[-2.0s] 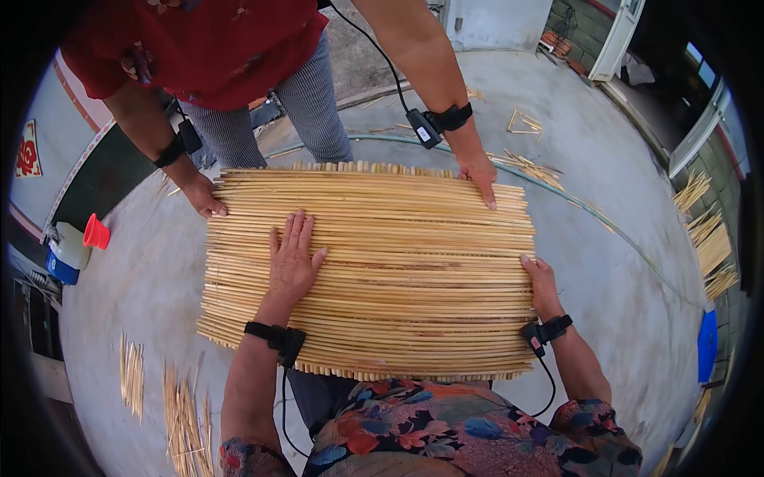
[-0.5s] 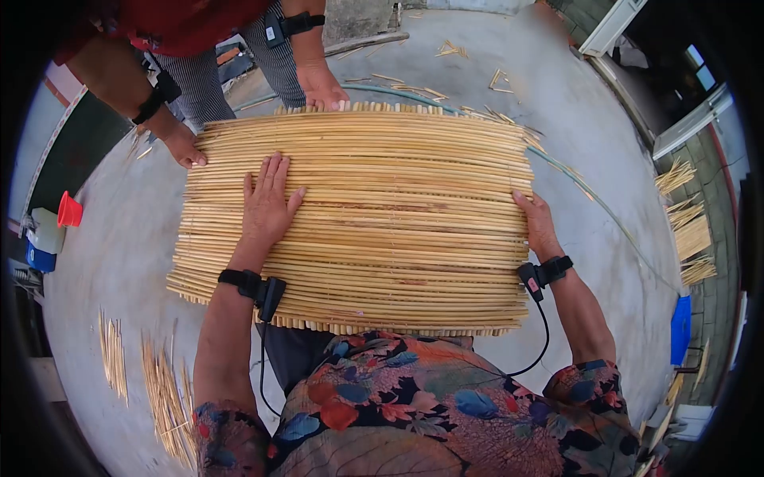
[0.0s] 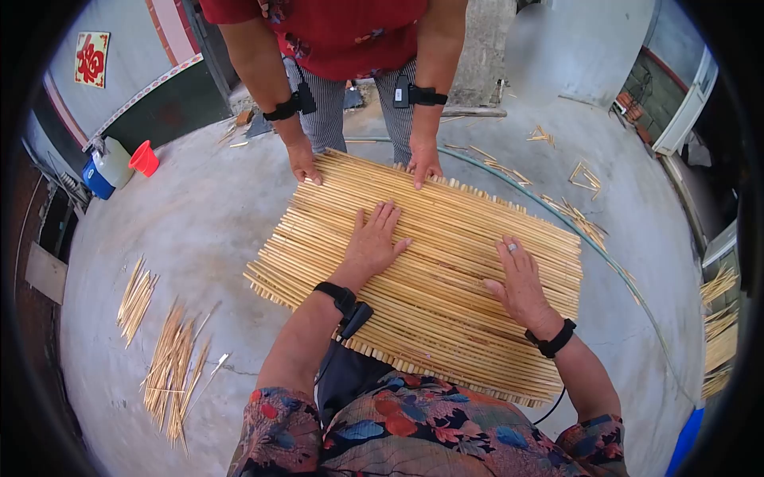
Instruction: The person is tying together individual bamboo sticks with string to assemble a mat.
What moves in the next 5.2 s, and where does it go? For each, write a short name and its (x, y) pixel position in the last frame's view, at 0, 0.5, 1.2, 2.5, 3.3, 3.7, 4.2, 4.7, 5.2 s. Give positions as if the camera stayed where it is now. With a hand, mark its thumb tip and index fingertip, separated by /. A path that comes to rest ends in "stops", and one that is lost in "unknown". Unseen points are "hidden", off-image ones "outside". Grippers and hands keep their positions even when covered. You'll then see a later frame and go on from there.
bamboo stick mat: (424, 268) (413, 263) (405, 265) (410, 258) (428, 257) (435, 263) (442, 269) (429, 269) (440, 283)
left hand: (408, 236)/(394, 204) (393, 274)/(385, 234) (346, 361)/(347, 328) (362, 353)/(363, 313) (360, 345)/(370, 309) (360, 328)/(373, 307) (360, 326)/(374, 305) (367, 331)/(379, 304) (379, 337)/(385, 312)
right hand: (488, 281)/(501, 241) (445, 302)/(452, 261) (422, 326)/(418, 282) (530, 247)/(539, 218) (434, 364)/(422, 350) (443, 362)/(429, 346) (445, 357)/(433, 331) (447, 343)/(432, 317) (449, 338)/(434, 313)

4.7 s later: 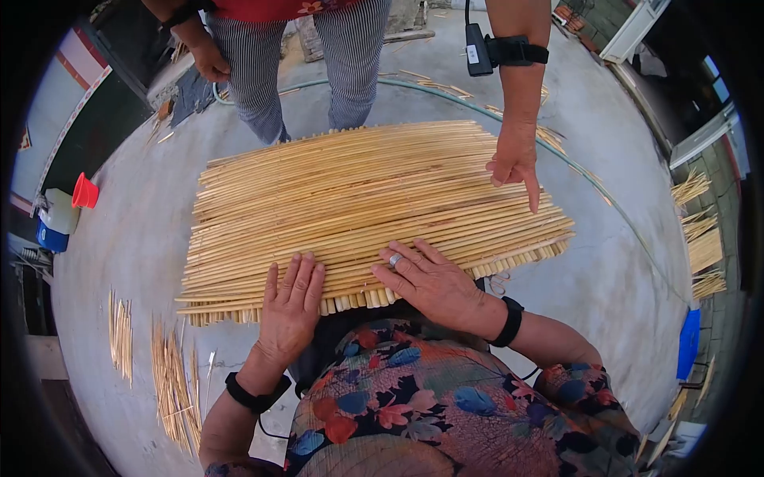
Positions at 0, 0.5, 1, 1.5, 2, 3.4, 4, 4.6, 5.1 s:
bamboo stick mat: (362, 209) (378, 222) (394, 203) (396, 192) (369, 174) (365, 181) (333, 150) (349, 105) (350, 85)
left hand: (313, 297)/(316, 264) (328, 301)/(324, 272) (331, 289)/(338, 260) (335, 284)/(342, 260) (335, 288)/(343, 264) (329, 294)/(340, 267) (329, 291)/(331, 260) (334, 267)/(329, 227) (329, 258)/(319, 226)
right hand: (405, 291)/(379, 264) (405, 284)/(380, 259) (402, 282)/(386, 257) (441, 298)/(443, 243) (483, 268)/(481, 232) (437, 305)/(427, 268) (463, 289)/(453, 254) (379, 253)/(364, 228) (373, 244)/(366, 235)

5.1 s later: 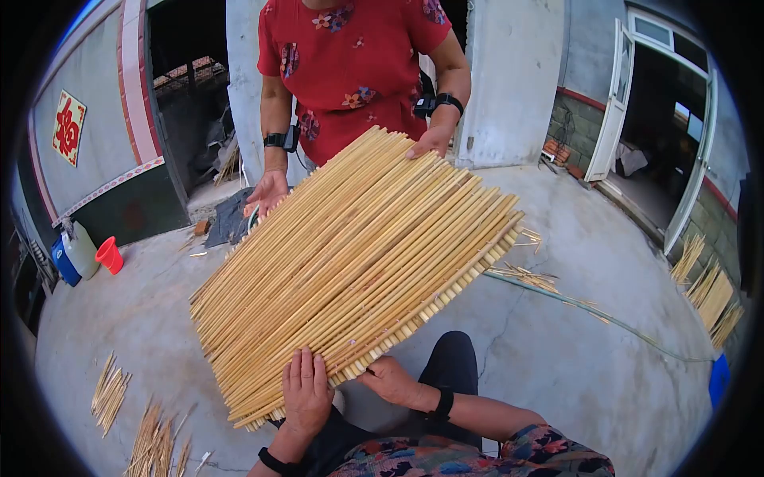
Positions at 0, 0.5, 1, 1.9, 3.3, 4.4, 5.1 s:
bamboo stick mat: (346, 262) (322, 271) (290, 273) (277, 325) (314, 287) (325, 309) (317, 280)
left hand: (322, 379)/(317, 354) (337, 382)/(321, 352) (298, 413)/(287, 399) (248, 417)/(256, 402) (348, 321)/(350, 298) (323, 386)/(323, 356) (311, 393)/(307, 364)
right hand: (355, 373)/(351, 367) (352, 367)/(353, 369) (354, 319)/(358, 331) (358, 317)/(348, 316) (380, 339)/(374, 336) (417, 347)/(408, 358) (416, 310)/(412, 323)

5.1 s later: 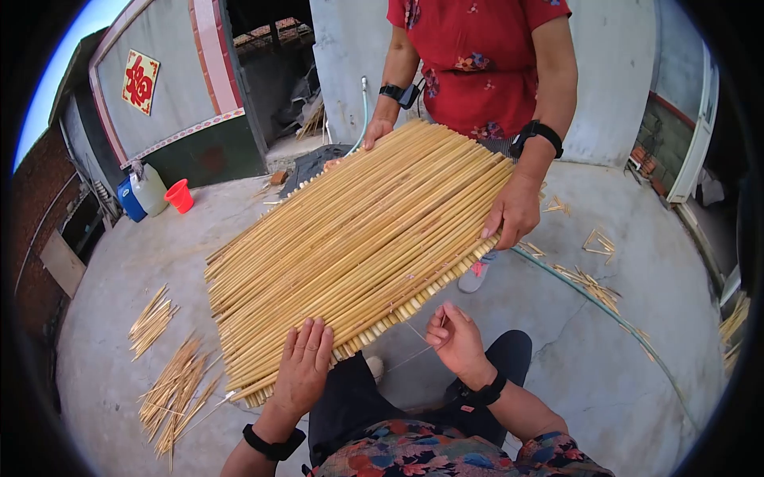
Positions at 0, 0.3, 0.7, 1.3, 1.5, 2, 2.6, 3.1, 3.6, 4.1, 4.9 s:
bamboo stick mat: (358, 244) (362, 261) (384, 300) (358, 323) (358, 312) (376, 317) (376, 323) (369, 318) (377, 310) (423, 252) (401, 312)
thin white string: (418, 335) (425, 333) (409, 352) (385, 378) (390, 353) (396, 324) (360, 314) (348, 313) (379, 321) (410, 289) (388, 301)
left hand: (323, 356)/(327, 327) (302, 381)/(310, 356) (294, 397)/(305, 374) (325, 369)/(329, 337) (337, 334)/(334, 317) (368, 311)/(359, 299) (354, 321)/(346, 312) (356, 312)/(346, 309) (356, 306)/(344, 301) (393, 244)/(379, 244) (351, 309)/(348, 317)
right hand: (454, 298)/(446, 311) (437, 335)/(414, 321) (413, 360)/(404, 364) (417, 335)/(398, 341) (418, 314)/(399, 324) (416, 313)/(407, 318) (368, 317)/(364, 327) (329, 334)/(339, 339) (404, 341)/(408, 344) (429, 311)/(430, 300) (435, 309)/(442, 299)

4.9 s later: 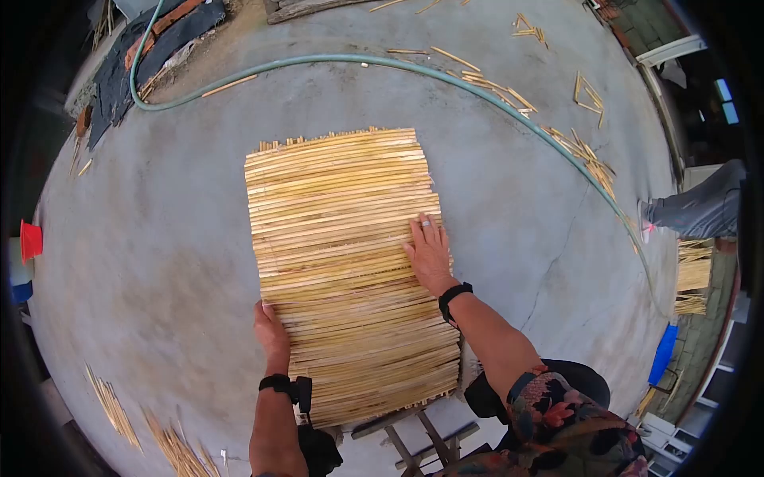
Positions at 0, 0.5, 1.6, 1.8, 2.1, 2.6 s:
thin white string: (349, 331) (318, 296) stops
left hand: (272, 299)/(273, 302) (282, 297)/(260, 284) (280, 291)/(256, 278) (276, 286)/(253, 274) (374, 364)/(365, 333) (380, 368)/(370, 339)
right hand: (406, 244)/(412, 219) (401, 244)/(412, 217) (391, 217)/(399, 187) (389, 215)/(398, 183) (389, 216)/(398, 183) (380, 218)/(374, 172)

